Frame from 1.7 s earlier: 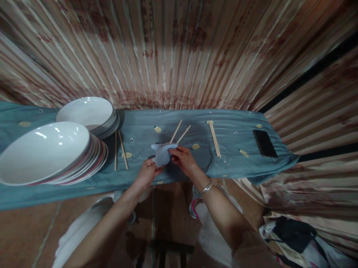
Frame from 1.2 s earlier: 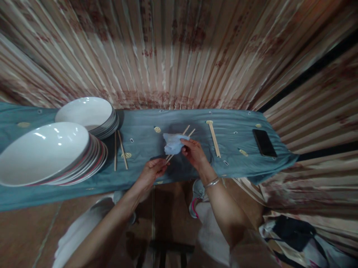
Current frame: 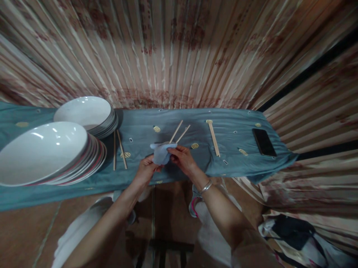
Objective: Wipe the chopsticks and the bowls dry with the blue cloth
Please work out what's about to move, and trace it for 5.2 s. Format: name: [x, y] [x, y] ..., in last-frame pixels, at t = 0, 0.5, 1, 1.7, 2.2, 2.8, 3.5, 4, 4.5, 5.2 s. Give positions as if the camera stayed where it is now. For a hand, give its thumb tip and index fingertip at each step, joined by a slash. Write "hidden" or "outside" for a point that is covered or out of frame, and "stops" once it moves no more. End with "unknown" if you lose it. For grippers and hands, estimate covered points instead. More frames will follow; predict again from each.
blue cloth: [162, 153] [175, 142] [183, 136] [161, 154] [168, 148] [184, 137] [166, 153] [175, 145] [175, 144] [159, 160]
pair of wooden chopsticks: [172, 143] [177, 145] [179, 150] [172, 143] [175, 142] [179, 151] [175, 145] [176, 151] [172, 156] [169, 149]
left hand: [165, 162]/[162, 163] [168, 161]/[169, 164] [170, 162]/[170, 167] [164, 162]/[160, 167] [168, 161]/[165, 164] [171, 163]/[169, 166] [169, 164]/[168, 167] [169, 168]/[170, 172] [165, 170]/[166, 172] [161, 169]/[159, 174]
right hand: [167, 149]/[168, 149] [181, 140]/[183, 140] [190, 135]/[193, 137] [167, 150]/[168, 150] [174, 145]/[175, 144] [190, 134]/[193, 136] [171, 150]/[173, 149] [181, 141]/[184, 142] [181, 141]/[185, 142] [164, 156]/[166, 155]

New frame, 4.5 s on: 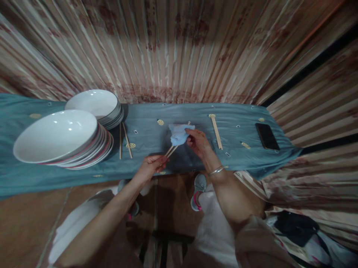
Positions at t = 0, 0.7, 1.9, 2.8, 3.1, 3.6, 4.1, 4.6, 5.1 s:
blue cloth: [179, 134] [164, 148] [156, 152] [176, 134] [168, 142] [158, 153] [175, 137] [171, 140] [159, 153]
pair of wooden chopsticks: [176, 145] [173, 138] [166, 140] [173, 148] [172, 142] [167, 142] [173, 148] [173, 144] [169, 141]
left hand: [169, 157]/[170, 161] [165, 157]/[163, 162] [158, 162]/[157, 167] [168, 164]/[169, 169] [166, 161]/[167, 166] [163, 160]/[156, 171] [168, 164]/[166, 167] [167, 162]/[167, 165] [164, 163]/[160, 168]
right hand: [185, 130]/[189, 133] [168, 144]/[170, 144] [161, 147]/[163, 147] [182, 130]/[184, 131] [173, 138]/[175, 138] [162, 149]/[164, 149] [181, 133]/[183, 133] [177, 137]/[180, 137] [164, 148]/[165, 149]

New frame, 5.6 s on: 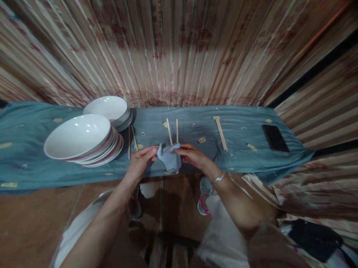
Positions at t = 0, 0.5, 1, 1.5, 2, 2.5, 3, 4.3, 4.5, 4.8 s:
blue cloth: [169, 157] [164, 174] [165, 175] [165, 182] [167, 184] [166, 179] [169, 186] [173, 183] [174, 183] [174, 186]
pair of wooden chopsticks: [174, 143] [163, 156] [164, 160] [158, 157] [160, 158] [161, 159] [156, 154] [158, 153] stops
left hand: [160, 149]/[159, 148] [162, 148]/[164, 149] [166, 148]/[166, 151] [158, 144]/[157, 146] [162, 145]/[158, 148] [165, 145]/[161, 149] [156, 141]/[151, 145] [156, 141]/[155, 143] [156, 140]/[154, 143] [159, 142]/[156, 145]
right hand: [173, 152]/[173, 153] [165, 167]/[170, 169] [162, 164]/[167, 166] [163, 172]/[166, 176] [164, 173]/[167, 177] [163, 169]/[167, 173] [165, 177]/[167, 180] [168, 173]/[170, 177] [169, 173]/[170, 178] [168, 175]/[169, 180]

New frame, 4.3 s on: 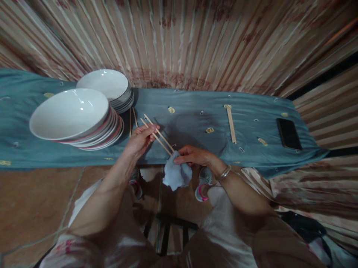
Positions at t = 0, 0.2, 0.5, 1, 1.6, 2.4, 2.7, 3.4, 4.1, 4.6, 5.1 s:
blue cloth: [177, 173] [178, 173] [178, 176] [174, 168] [177, 174] [176, 166] [177, 170] [175, 169] [181, 172] [194, 173] [205, 157]
pair of wooden chopsticks: [162, 140] [161, 139] [164, 141] [171, 150] [165, 142] [173, 148] [167, 142] [170, 145] [166, 140] [167, 138] [180, 143]
left hand: [160, 126]/[159, 128] [160, 125]/[158, 128] [164, 128]/[160, 132] [176, 138]/[171, 141] [166, 129]/[162, 132] [175, 136]/[172, 138] [168, 130]/[164, 132] [173, 133]/[167, 136] [167, 128]/[162, 131] [166, 126]/[161, 129] [181, 130]/[175, 133]
right hand: [173, 163]/[173, 166] [173, 163]/[173, 167] [173, 165]/[173, 169] [170, 158]/[173, 162] [173, 166]/[172, 168] [172, 156]/[174, 160] [173, 161]/[174, 164] [171, 160]/[173, 163] [175, 163]/[176, 166] [190, 166]/[192, 168] [202, 148]/[195, 147]

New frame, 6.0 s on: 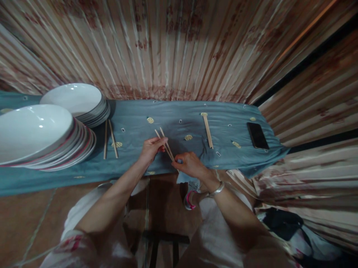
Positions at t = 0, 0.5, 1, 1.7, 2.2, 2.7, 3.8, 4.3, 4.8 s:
blue cloth: [185, 178] [201, 154] [206, 149] [207, 148] [208, 150] [187, 167] hidden [156, 145] [161, 139]
pair of wooden chopsticks: [168, 149] [196, 129] [202, 128] [204, 128] [205, 130] stops
pair of wooden chopsticks: [110, 139] [110, 139] [110, 139] [110, 139] [110, 139] [106, 133] [137, 133] [152, 124] [157, 120]
left hand: [170, 139]/[166, 141] [177, 145]/[173, 142] [177, 145]/[173, 143] [176, 145]/[173, 143] [167, 147]/[165, 144] [128, 153]/[124, 141] [127, 147]/[129, 144] [146, 142]/[146, 139] [149, 138]/[151, 132]
right hand: [173, 162]/[175, 167] [195, 141]/[196, 143] [202, 137]/[206, 136] [205, 137]/[210, 135] [206, 139]/[212, 140] [177, 153]/[179, 155] unknown

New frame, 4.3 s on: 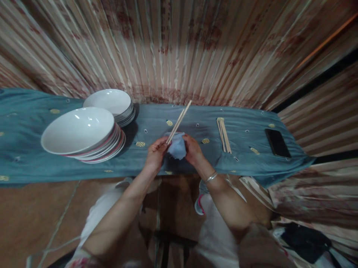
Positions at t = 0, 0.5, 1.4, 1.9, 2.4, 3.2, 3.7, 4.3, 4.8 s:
blue cloth: [177, 146] [181, 140] [175, 143] [183, 139] [174, 140] [171, 138] [169, 140] [168, 142] [180, 132]
pair of wooden chopsticks: [177, 126] [183, 121] [175, 113] [178, 123] [181, 123] [184, 126] [183, 127] [183, 128] [188, 129]
left hand: [171, 142]/[170, 139] [175, 138]/[175, 133] [167, 133]/[166, 130] [169, 138]/[167, 136] [173, 140]/[171, 139] [177, 141]/[175, 142] [176, 145]/[175, 144] [176, 144]/[175, 143] [181, 146]/[178, 149]
right hand: [181, 138]/[179, 135] [179, 129]/[171, 132] [178, 134]/[174, 139] [186, 133]/[186, 137] [176, 140]/[175, 136] [176, 138]/[177, 139] [175, 141]/[175, 141] [174, 141]/[173, 141] [186, 131]/[186, 132]

